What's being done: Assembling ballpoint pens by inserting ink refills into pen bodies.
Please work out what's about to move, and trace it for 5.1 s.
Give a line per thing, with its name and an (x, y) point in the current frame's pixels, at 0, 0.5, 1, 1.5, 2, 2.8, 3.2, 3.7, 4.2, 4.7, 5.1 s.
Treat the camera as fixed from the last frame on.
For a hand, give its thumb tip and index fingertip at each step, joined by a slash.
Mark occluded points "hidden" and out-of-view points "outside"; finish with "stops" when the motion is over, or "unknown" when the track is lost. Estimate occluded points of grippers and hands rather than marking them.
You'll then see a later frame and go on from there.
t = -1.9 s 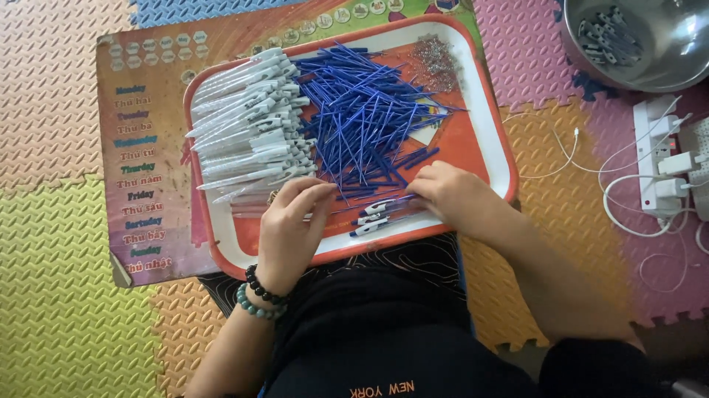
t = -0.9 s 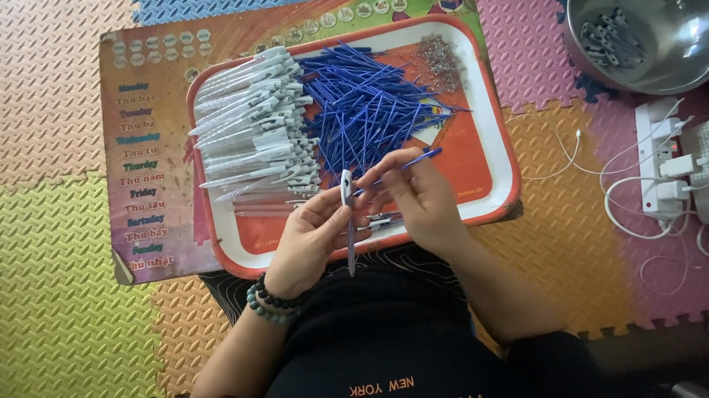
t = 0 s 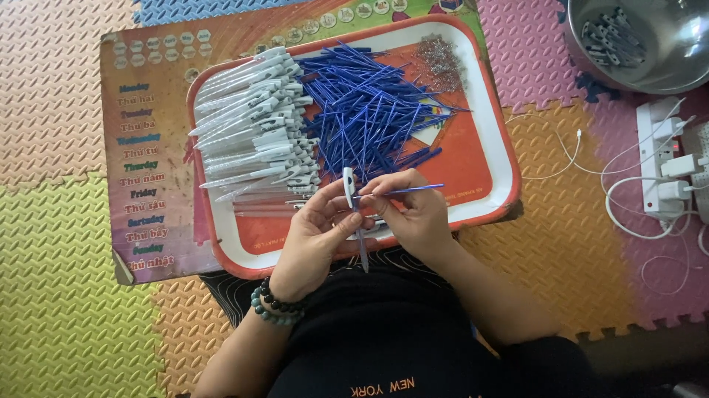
clear pen body with white clip: (357, 219) (356, 220) (350, 216) (364, 227) (365, 233) (364, 236) (355, 242) (332, 236) (315, 251) (300, 254) (290, 248)
blue ink refill: (401, 191) (397, 204) (401, 140) hidden hidden hidden hidden hidden hidden hidden hidden
blue ink refill: hidden hidden hidden hidden hidden hidden hidden (351, 192) (357, 184) (406, 148) (393, 170)
blue pen plunger: hidden hidden hidden (369, 180) (376, 176) (377, 174) (388, 150) hidden hidden hidden hidden
left hand: (357, 214)/(350, 179) (356, 216)/(347, 180) (351, 211)/(343, 181) (365, 228)/(362, 195) (365, 233)/(368, 201) (363, 234)/(367, 201) (356, 235)/(353, 193) (328, 214)/(343, 203) (317, 222)/(335, 213) (308, 224)/(324, 216) (296, 219)/(310, 208)
right hand: (362, 197)/(376, 194) (358, 200)/(369, 203) (372, 170)/(398, 111) (363, 175)/(370, 180) (382, 163)/(370, 168) (381, 170)/(370, 151) (386, 145)/(384, 122) (362, 181)/(337, 180) (374, 170)/(357, 165) (446, 118)/(433, 118) (381, 166)/(378, 168)

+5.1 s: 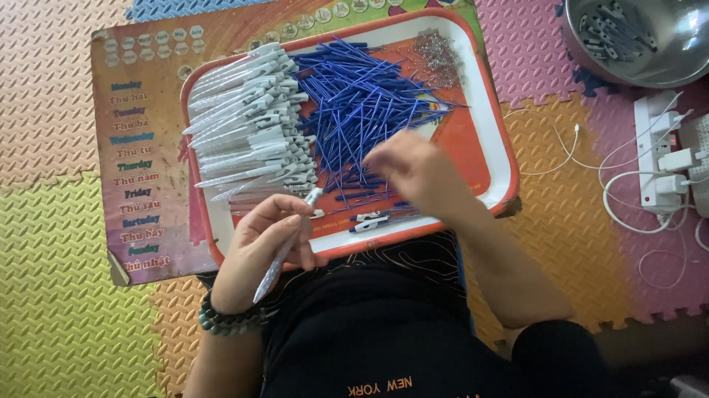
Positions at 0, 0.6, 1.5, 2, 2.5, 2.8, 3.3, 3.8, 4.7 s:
clear pen body with white clip: (287, 245) (216, 153) hidden hidden hidden hidden hidden hidden hidden
clear pen body with white clip: (390, 212) (390, 212) (390, 214) (384, 194) (357, 227) (360, 237) (350, 221) (354, 218) (356, 217)
blue ink refill: (390, 166) (397, 184) (406, 207) (408, 185) (394, 191) (384, 192) (400, 181) (403, 187) (399, 204)
blue pen plunger: (353, 218) (353, 218) (351, 219) (342, 183) hidden hidden hidden hidden hidden
left hand: (293, 216)/(307, 205) (224, 150)/(227, 139) (312, 181)/(315, 169) (353, 207)/(333, 169) (352, 209)/(361, 191) (360, 223)/(368, 204) (343, 205)/(352, 184) (351, 215)/(352, 174) (356, 215)/(349, 170)
right hand: (378, 163)/(375, 164) (369, 193)/(374, 186) (414, 220)/(414, 202) (398, 208)/(403, 197) (408, 169)/(370, 174) (392, 171)/(368, 177) (374, 196)/(373, 192) (361, 203)/(374, 193) (354, 204)/(371, 202)

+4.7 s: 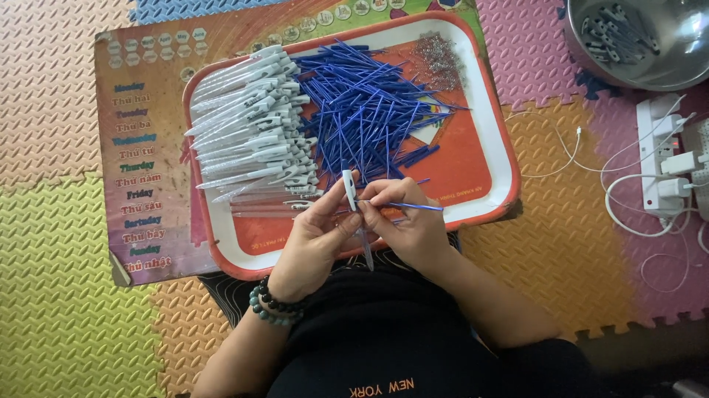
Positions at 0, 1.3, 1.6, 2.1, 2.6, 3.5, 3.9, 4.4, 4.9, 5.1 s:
clear pen body with white clip: (359, 220) (366, 243) (363, 244) (363, 244) (356, 252) (330, 243) (312, 260) (306, 258) (246, 190) (222, 149)
blue ink refill: hidden hidden hidden hidden hidden (355, 205) (363, 193) (367, 190) (449, 116) (497, 53)
blue pen plunger: hidden (378, 184) (381, 176) (379, 180) (384, 166) hidden hidden hidden hidden hidden
left hand: (359, 216)/(352, 171) (362, 236)/(370, 204) (359, 239)/(368, 207) (360, 236)/(368, 203) (355, 244)/(365, 210) (334, 213)/(351, 202) (323, 224)/(339, 213) (319, 222)/(337, 212) (263, 197)/(245, 138) (227, 151)/(231, 134)
right hand: (357, 206)/(374, 204) (380, 170)/(373, 174) (387, 163)/(375, 163) (383, 174)/(377, 158) (397, 149)/(392, 134) (370, 185)/(347, 186) (384, 168)/(364, 163) (392, 163)/(373, 172) (472, 96)/(455, 107) (522, 34)/(505, 42)

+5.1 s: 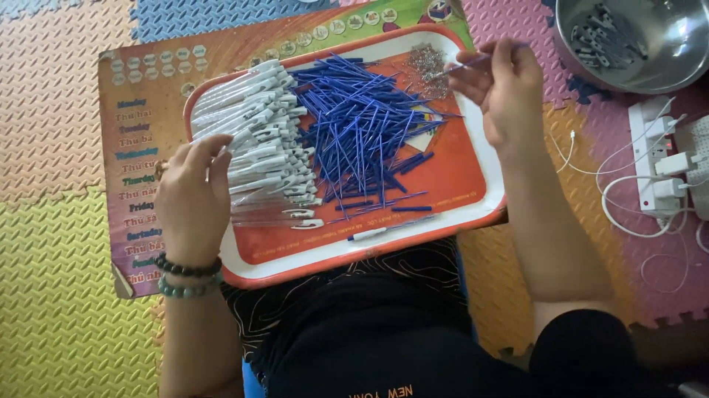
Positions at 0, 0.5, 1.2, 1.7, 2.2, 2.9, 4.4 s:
clear pen body with white clip: (393, 227) (393, 227) (389, 223) (366, 203) (324, 234) (356, 233) (354, 230)
blue ink refill: (483, 59) (480, 49) (413, 215) (408, 201) (410, 206) (406, 201) (396, 235)
blue pen plunger: (350, 238) (350, 238) (348, 234) (323, 188) hidden hidden hidden
left hand: (224, 157)/(227, 140) (239, 154)/(247, 132) (321, 205)/(330, 194) (341, 230)/(329, 196) (317, 213)/(321, 195) (356, 231)/(355, 195) (356, 228)/(352, 194)
right hand: (506, 40)/(491, 48) (487, 33)/(472, 41) (410, 221)/(424, 212) (396, 221)/(394, 207) (410, 192)/(384, 194) (376, 207)/(382, 203) (357, 218)/(363, 225)

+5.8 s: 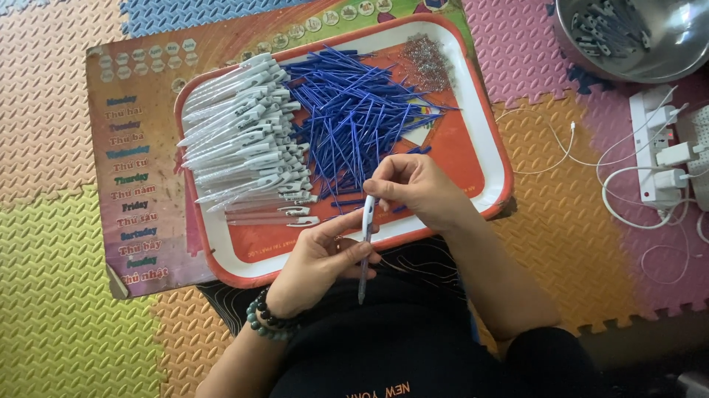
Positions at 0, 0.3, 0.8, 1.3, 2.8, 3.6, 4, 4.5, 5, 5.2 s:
clear pen body with white clip: (366, 249) (365, 253) (362, 249) (363, 248) (364, 252) (360, 245) (359, 250) (356, 247) (355, 239) (356, 230)
blue pen plunger: (371, 192) (372, 195) (371, 193) (373, 192) (382, 186) (376, 182) (376, 184) (375, 184) (392, 150) (398, 132)
left hand: (362, 247)/(364, 209) (364, 248)/(367, 210) (363, 246)/(365, 208) (363, 244)/(366, 208) (364, 247)/(368, 212) (360, 246)/(363, 210) (361, 246)/(367, 211) (358, 241)/(364, 207) (356, 233)/(361, 192) (356, 225)/(361, 183)
right hand: (365, 187)/(373, 192) (368, 191)/(372, 193) (372, 185)/(375, 192) (371, 187)/(377, 193) (367, 192)/(380, 195) (368, 178)/(372, 186) (378, 184)/(365, 178) (376, 188)/(369, 172) (386, 161)/(382, 146) (391, 145)/(388, 130)

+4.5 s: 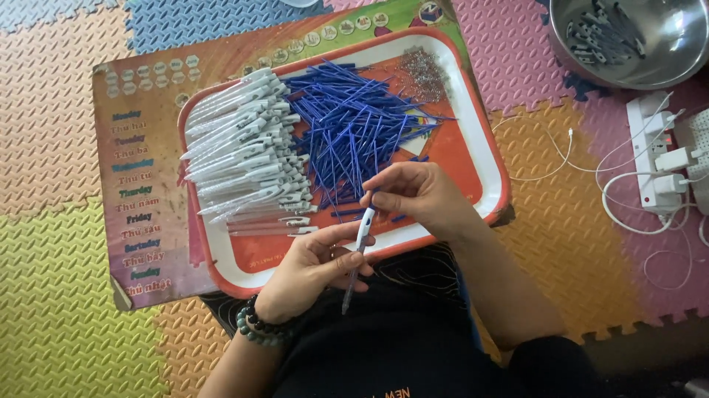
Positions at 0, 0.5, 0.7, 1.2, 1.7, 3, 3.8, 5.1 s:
clear pen body with white clip: (357, 260) (356, 252) (356, 243) (359, 230) (369, 235) (347, 165) (353, 163) (285, 214)
blue ink refill: hidden (378, 195) (373, 184) (364, 164) (405, 153) (449, 83) (432, 155) hidden
blue pen plunger: (373, 197) (390, 163) (395, 145) hidden hidden hidden hidden hidden
left hand: (358, 255)/(364, 220) (356, 246)/(361, 204) (356, 239)/(360, 195) (359, 218)/(367, 175) (371, 210)/(381, 172) (349, 174)/(353, 149) (400, 214)/(398, 150) (284, 221)/(286, 210)
right hand: (374, 201)/(367, 186) (384, 174)/(380, 159) (389, 158)/(386, 143) (381, 159)/(370, 154) (426, 126)/(408, 136) (477, 55)/(466, 62) (433, 167)/(430, 164) (389, 188)/(384, 188)

